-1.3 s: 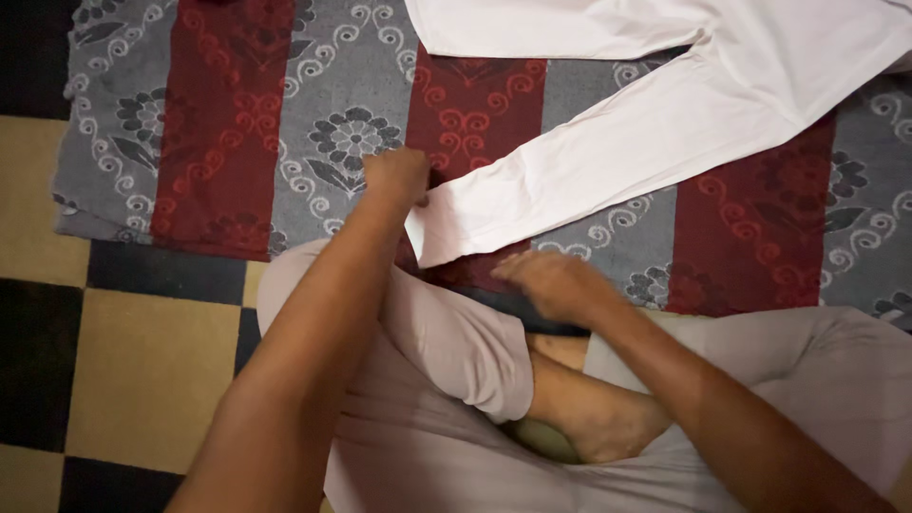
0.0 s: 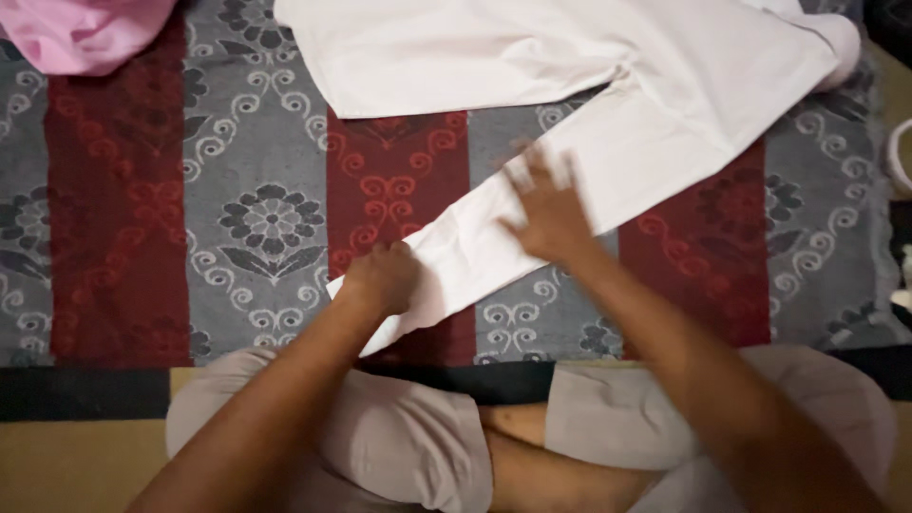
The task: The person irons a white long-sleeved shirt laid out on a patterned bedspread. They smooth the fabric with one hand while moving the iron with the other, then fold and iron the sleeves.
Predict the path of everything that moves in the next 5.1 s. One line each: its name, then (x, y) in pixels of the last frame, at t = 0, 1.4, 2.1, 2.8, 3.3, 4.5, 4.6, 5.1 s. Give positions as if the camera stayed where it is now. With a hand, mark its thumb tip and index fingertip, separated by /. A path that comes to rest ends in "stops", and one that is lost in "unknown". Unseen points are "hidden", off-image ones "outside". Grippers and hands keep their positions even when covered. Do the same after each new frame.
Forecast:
white long-sleeved shirt: (648, 100) (668, 125) (704, 136) (666, 71) stops
cream electric clothes iron: hidden outside outside outside (776, 174) (680, 151) (669, 140) (692, 173)
left hand: (399, 296)/(398, 269) (401, 297)/(404, 270) (427, 320)/(409, 278) (549, 254)/(551, 192) (552, 242)/(546, 180) (522, 265)/(529, 200) stops
right hand: (496, 223)/(507, 164) (583, 230)/(577, 178) outside outside (707, 132)/(732, 135) (637, 118)/(686, 115) (615, 115)/(664, 108) (650, 143)/(692, 137)

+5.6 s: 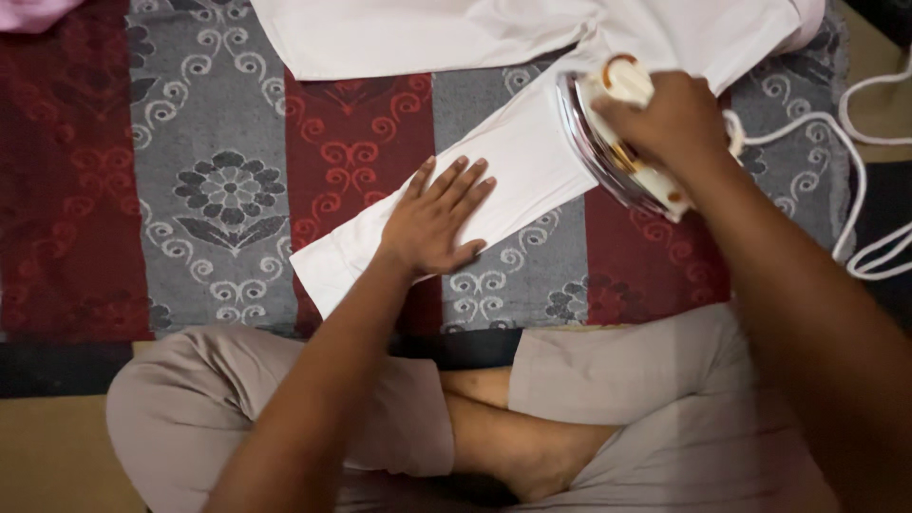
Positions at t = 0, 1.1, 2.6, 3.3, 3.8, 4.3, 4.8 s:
cream electric clothes iron: (637, 140) (613, 140) (647, 113) (629, 118) (642, 162) (578, 189) (553, 175)
left hand: (483, 238)/(486, 176) (137, 77)/(144, 78) (398, 256)/(419, 192) (395, 261)/(418, 193) (407, 253)/(426, 193) (426, 283)/(425, 206) (455, 260)/(438, 189)
right hand: (597, 105)/(631, 109) (563, 143)/(605, 107) (605, 77)/(652, 79) (587, 83)/(636, 76) (600, 133)/(648, 126) (540, 154)/(583, 157) (506, 140)/(551, 148)

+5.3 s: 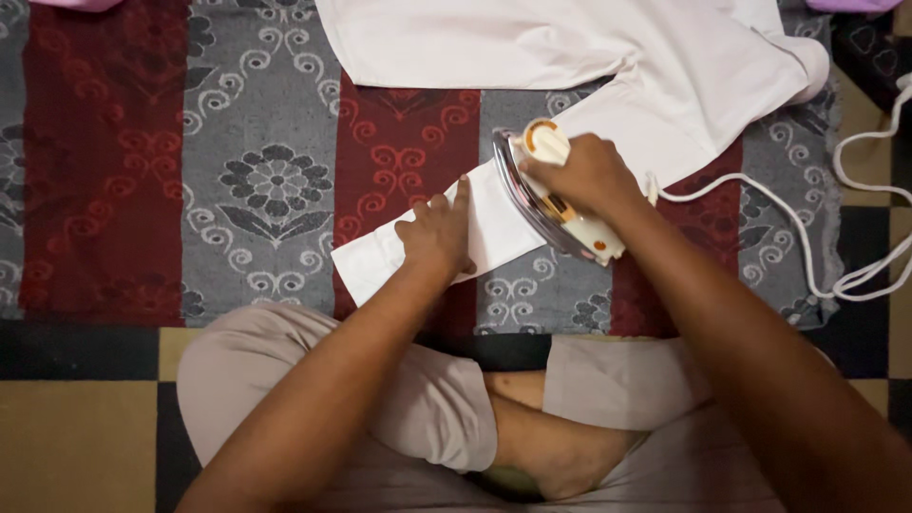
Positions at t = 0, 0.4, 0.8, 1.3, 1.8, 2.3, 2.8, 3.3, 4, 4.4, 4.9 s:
white long-sleeved shirt: (646, 86) (646, 86) (646, 86) (646, 86) (646, 86) (646, 86) (633, 107) (622, 109) (623, 103) (655, 103) (653, 110)
cream electric clothes iron: (563, 192) (577, 215) (630, 184) (569, 209) (584, 207) (573, 215) (485, 239) (497, 236) (527, 187) (501, 213) (594, 216)
left hand: (475, 275)/(461, 174) (476, 275)/(462, 177) (465, 275)/(459, 173) (444, 238)/(455, 170) (435, 228)/(461, 173) (430, 225)/(462, 175) (384, 271)/(400, 219) (352, 259)/(337, 228) (349, 265)/(327, 234) (355, 263)/(337, 225) (356, 258)/(337, 224)
right hand: (523, 167)/(557, 180) (535, 199)/(569, 206) (605, 154)/(635, 163) (564, 253)/(560, 217) (570, 253)/(570, 215) (564, 262)/(569, 226) (463, 288)/(475, 248) (478, 287)/(484, 247) (502, 231)/(508, 186) (468, 250)/(481, 207) (561, 181)/(598, 188)

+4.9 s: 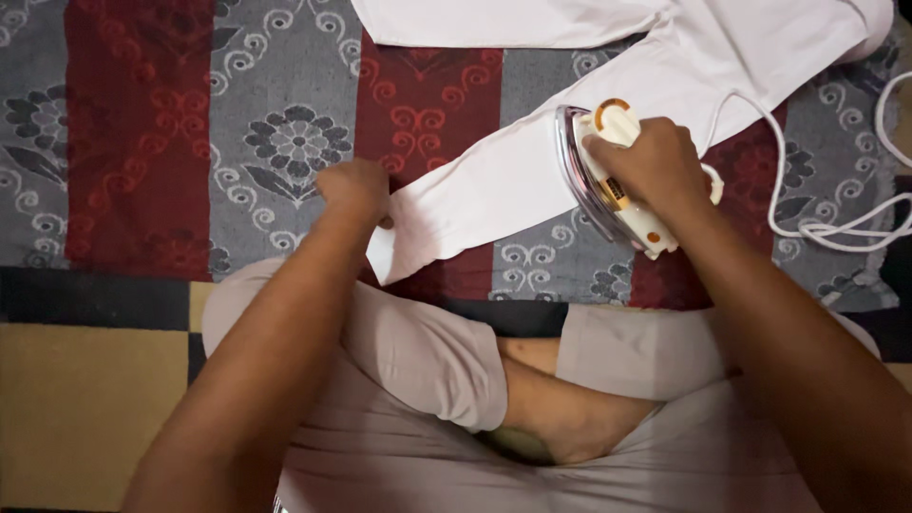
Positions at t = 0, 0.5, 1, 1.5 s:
cream electric clothes iron: (623, 181) (599, 150) (585, 159) (584, 197)
right hand: (589, 143)/(628, 152) (569, 107)/(608, 123) (554, 111)/(589, 130) (549, 151)/(586, 169)

